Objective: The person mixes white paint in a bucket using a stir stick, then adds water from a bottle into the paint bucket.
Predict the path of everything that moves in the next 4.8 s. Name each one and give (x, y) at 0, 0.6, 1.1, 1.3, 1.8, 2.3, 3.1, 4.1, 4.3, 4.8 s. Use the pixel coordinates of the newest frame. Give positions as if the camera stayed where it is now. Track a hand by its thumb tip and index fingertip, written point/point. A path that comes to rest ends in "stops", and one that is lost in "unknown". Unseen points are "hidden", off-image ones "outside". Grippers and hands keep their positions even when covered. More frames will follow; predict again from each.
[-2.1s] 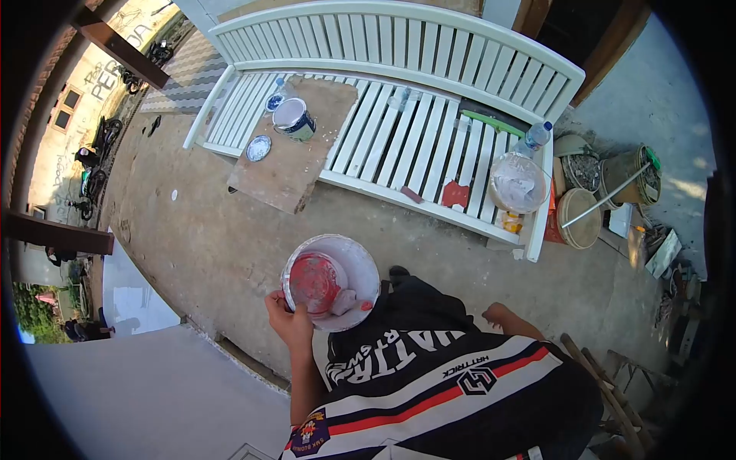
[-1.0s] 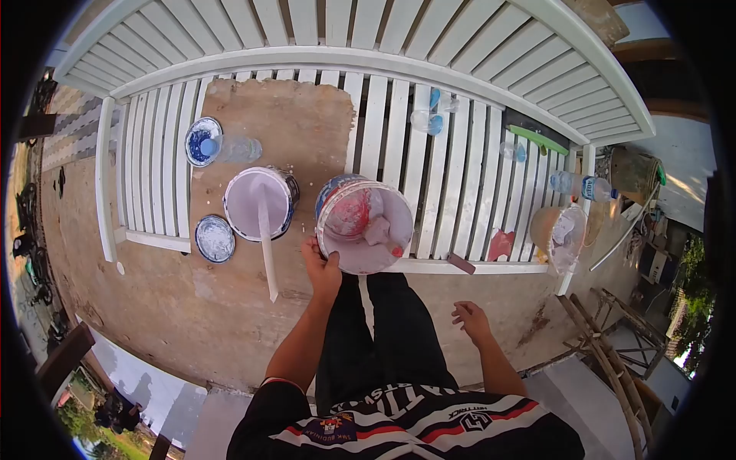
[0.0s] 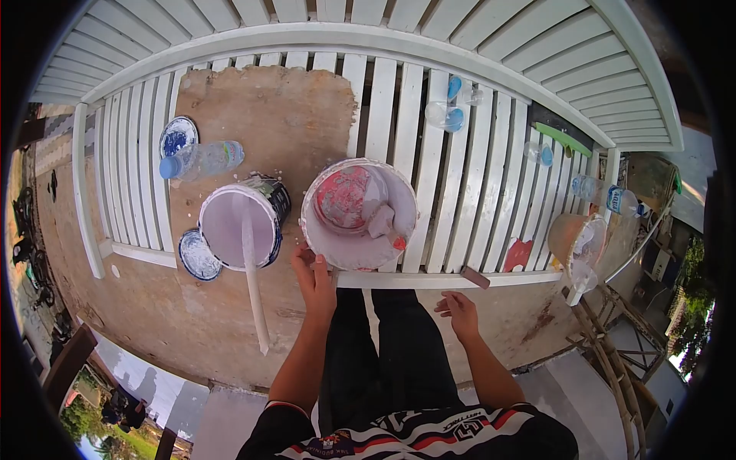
left hand: (320, 255)/(309, 244) (294, 381)/(285, 373) (289, 403)/(289, 396) (288, 395)/(291, 391) (287, 383)/(288, 379) (277, 384)/(280, 380) (279, 375)/(275, 368) (219, 274)/(212, 257) (221, 264)/(218, 255) (230, 258)/(227, 258)
right hand: (449, 296)/(442, 295) (454, 291)/(431, 287) (454, 280)/(442, 270) (445, 283)/(431, 281) (476, 278)/(447, 261) (417, 215)/(437, 203) (419, 336)/(433, 328) (419, 282)/(405, 278) (401, 289)/(393, 284) (334, 327)/(333, 304)

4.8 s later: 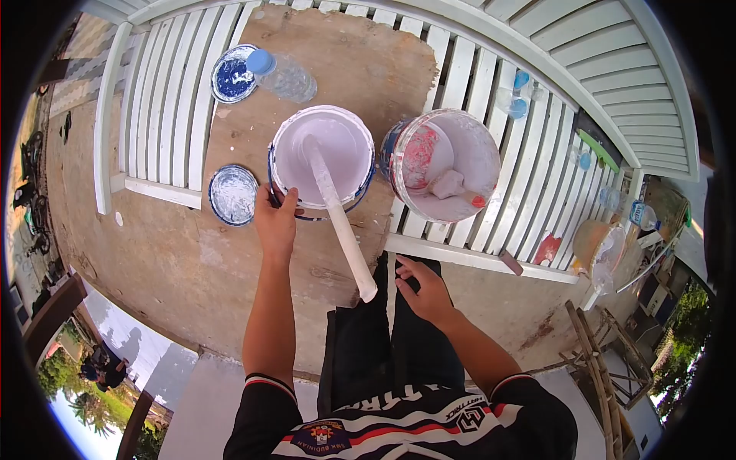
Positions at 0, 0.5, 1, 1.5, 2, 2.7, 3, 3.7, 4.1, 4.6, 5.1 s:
green and navy paint bucket: (322, 160) (339, 164) (333, 171) (336, 166) (339, 166) (338, 166) (333, 160) (338, 152) (336, 152) stops
white pipe stir stick: (339, 220) (361, 220) (367, 217) (384, 227) (380, 210) (403, 219) (386, 205) (436, 181) (408, 186) (397, 190) (400, 186)
left hand: (293, 188)/(287, 189) (313, 195)/(301, 194) (299, 195)/(289, 189) (301, 185)/(291, 180) (309, 185)/(298, 177) (306, 174)/(300, 179) (298, 167)/(295, 176) (317, 147)/(304, 161) (316, 148)/(302, 160) (314, 144)/(299, 154) (316, 136)/(301, 147)
right hand: (397, 283)/(401, 257) (363, 264)/(362, 237) (366, 239)/(367, 216) (384, 251)/(388, 228) (383, 223)/(393, 206) (402, 226)/(417, 210) (386, 211)/(397, 194) (430, 212)/(426, 195) (431, 233)/(416, 214) (411, 221)/(399, 209) (415, 212)/(409, 199)

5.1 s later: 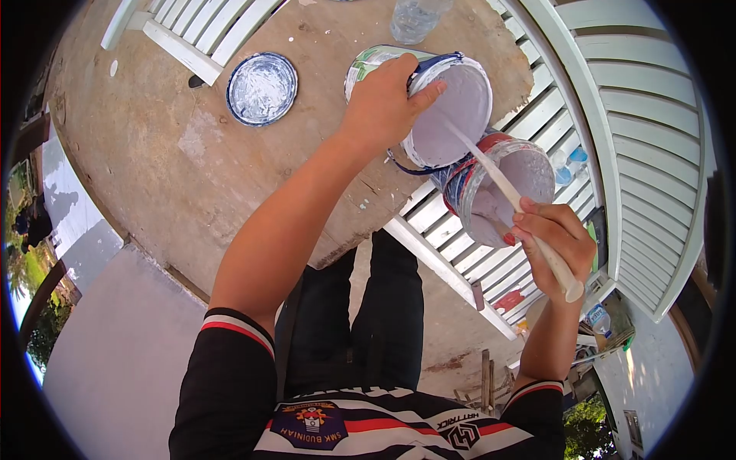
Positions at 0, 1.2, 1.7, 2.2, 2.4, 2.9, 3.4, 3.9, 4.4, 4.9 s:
green and navy paint bucket: (425, 106) (401, 101) (408, 98) (403, 99) (403, 100) (411, 100) stops
white pipe stir stick: (509, 195) (502, 195) (518, 195) (518, 190) (520, 184) (519, 179) (533, 157) (534, 152) (512, 152) (554, 175)
left hand: (443, 86)/(410, 84) (419, 83)/(396, 78) (429, 86)/(406, 79) (424, 90)/(400, 83) (428, 92)/(403, 87) (434, 84)/(410, 76) (434, 74)/(413, 66) (435, 72)/(412, 64) (438, 73)/(415, 65) (434, 81)/(411, 72)
right hand: (517, 231)/(524, 217) (519, 236)/(529, 225) (552, 237)/(554, 225) (539, 232)/(541, 220) (542, 215)/(544, 206) (546, 206)/(546, 197) (555, 191)/(554, 188) (553, 190)/(555, 181) (540, 175)/(540, 164) (603, 216)/(603, 203)

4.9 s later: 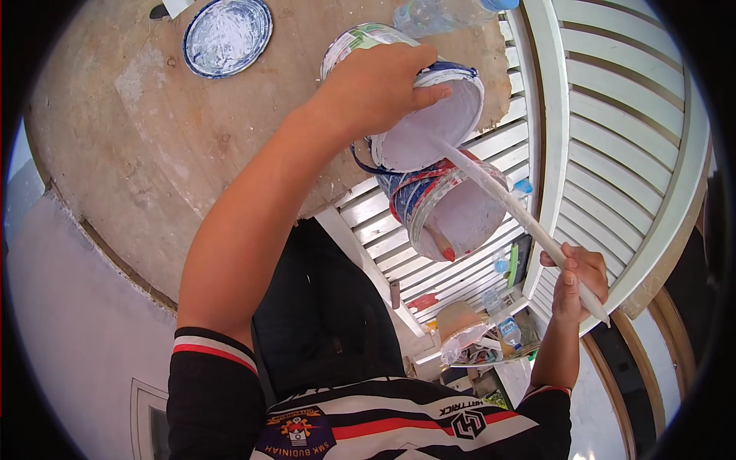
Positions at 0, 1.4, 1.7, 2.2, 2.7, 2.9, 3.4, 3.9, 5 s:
green and navy paint bucket: (408, 98) (408, 86) (408, 86) (417, 85) (419, 87) (419, 87) (417, 87) (418, 88) (423, 119)
white pipe stir stick: (528, 223) (506, 203) (486, 207) (481, 203) (500, 183) (500, 160) (478, 168) (480, 176) (470, 221)
left hand: (445, 93)/(419, 73) (446, 77)/(417, 67) (436, 71)/(405, 65) (425, 71)/(394, 70) (415, 70)/(388, 66) (414, 65)/(388, 63) (407, 65)/(377, 66) (406, 67)/(379, 67) (400, 98)/(376, 100)
right hand: (564, 274)/(566, 262) (536, 254)/(537, 249) (510, 258)/(516, 252) (501, 234)/(506, 226) (527, 219)/(529, 208) (518, 201)/(526, 187) (493, 203)/(503, 189) (482, 211)/(497, 193) (457, 249)/(475, 244)

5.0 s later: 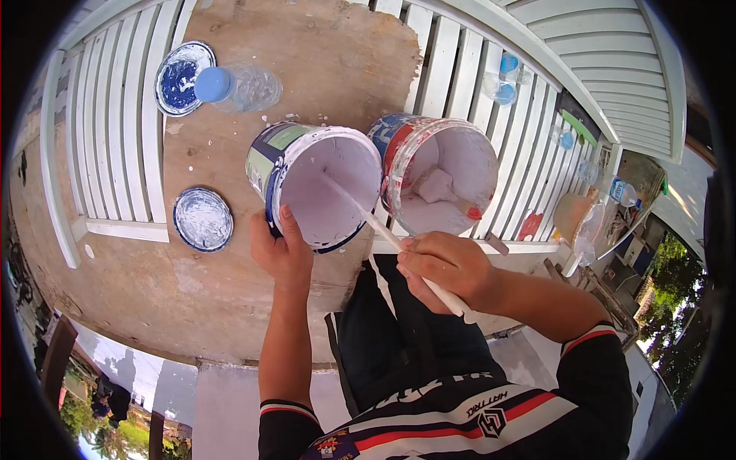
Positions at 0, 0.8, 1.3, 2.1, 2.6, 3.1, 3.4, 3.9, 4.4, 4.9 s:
white pipe stir stick: (394, 242) (395, 269) (412, 249) (404, 267) (389, 278) (407, 248) (396, 252) (392, 248) (404, 233) (399, 221)
left hand: (284, 204)/(280, 215) (294, 213)/(289, 221) (292, 217)/(288, 223) (294, 224)/(292, 232) (293, 225)/(290, 231) (294, 227)/(288, 231) (295, 225)/(286, 229) (291, 219)/(283, 224) (292, 207)/(284, 212) (294, 206)/(284, 211)
right hand: (405, 269)/(406, 263) (412, 291)/(415, 290) (427, 282)/(434, 281) (414, 297)/(422, 300) (399, 301)/(406, 299) (412, 273)/(421, 269) (406, 287)/(414, 285) (401, 286)/(408, 280) (414, 261)/(425, 264) (404, 244)/(412, 245)

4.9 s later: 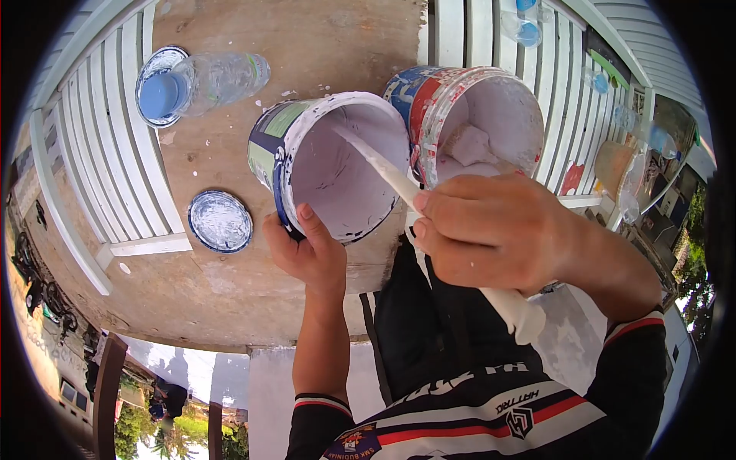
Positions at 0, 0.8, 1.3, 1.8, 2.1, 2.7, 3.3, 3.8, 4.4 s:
green and navy paint bucket: (332, 164) (335, 174) (334, 175) (335, 182) (336, 184) (340, 185) (334, 187) (334, 184) (341, 176)
white pipe stir stick: (431, 215) (430, 280) (453, 283) (436, 298) (439, 294) (430, 287) (430, 270) (449, 249) (434, 268)
left hand: (300, 204)/(293, 209) (307, 221)/(308, 230) (311, 222)/(310, 230) (318, 232)/(312, 233) (321, 238)/(314, 235) (315, 246)/(312, 236) (301, 246)/(302, 241) (294, 242)/(295, 238) (297, 226)/(298, 232)
right hand: (440, 245)/(451, 249) (451, 322)/(465, 331) (471, 319)/(489, 334) (459, 339)/(466, 336) (461, 325)/(469, 318) (443, 300)/(453, 298) (434, 273)/(440, 280) (463, 242)/(458, 250) (428, 297)/(437, 287)

